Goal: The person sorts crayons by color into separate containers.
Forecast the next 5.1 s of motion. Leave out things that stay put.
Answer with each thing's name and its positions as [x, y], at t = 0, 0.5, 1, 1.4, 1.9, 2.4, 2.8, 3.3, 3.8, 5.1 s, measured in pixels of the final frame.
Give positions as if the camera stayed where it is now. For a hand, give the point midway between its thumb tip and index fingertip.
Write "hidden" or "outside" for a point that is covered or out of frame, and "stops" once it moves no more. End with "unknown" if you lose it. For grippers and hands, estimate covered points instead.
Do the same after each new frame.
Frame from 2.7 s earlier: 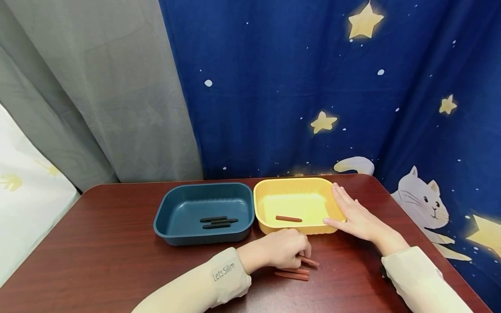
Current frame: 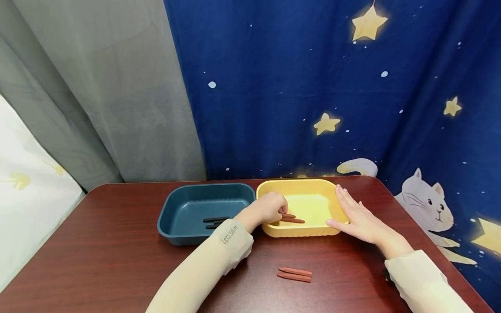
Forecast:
reddish-brown crayon: [295, 271] [295, 271] [295, 271] [295, 271] [295, 271] [295, 271] [298, 275] [296, 275] [298, 260] [290, 210]
left hand: [276, 216] [277, 212] [292, 224] [295, 239] [294, 266] [291, 276] [292, 277] [288, 277] [291, 263] [285, 212]

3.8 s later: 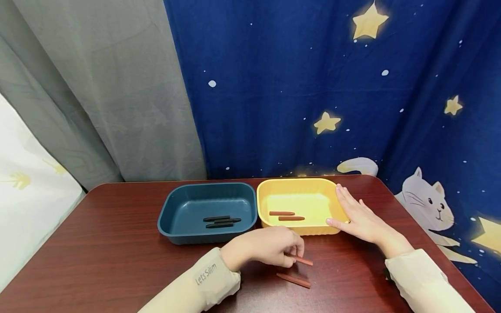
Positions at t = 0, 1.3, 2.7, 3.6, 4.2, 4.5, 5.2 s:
reddish-brown crayon: [298, 259] [290, 209] hidden [290, 218] stops
reddish-brown crayon: [294, 280] [294, 280] [294, 280] [294, 280] [295, 281] [294, 281] [294, 267]
left hand: [292, 262] [285, 212] [292, 229] [290, 272] [286, 283] [284, 282] [283, 268]

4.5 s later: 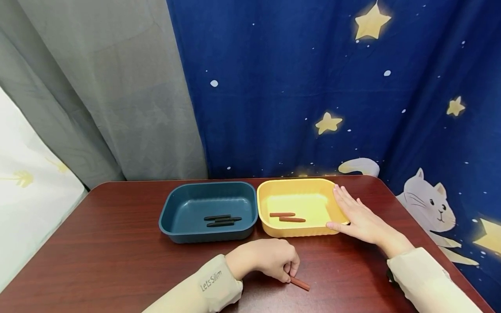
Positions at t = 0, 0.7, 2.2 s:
reddish-brown crayon: [295, 281] [296, 267] [289, 210]
left hand: [284, 282] [284, 268] [278, 213]

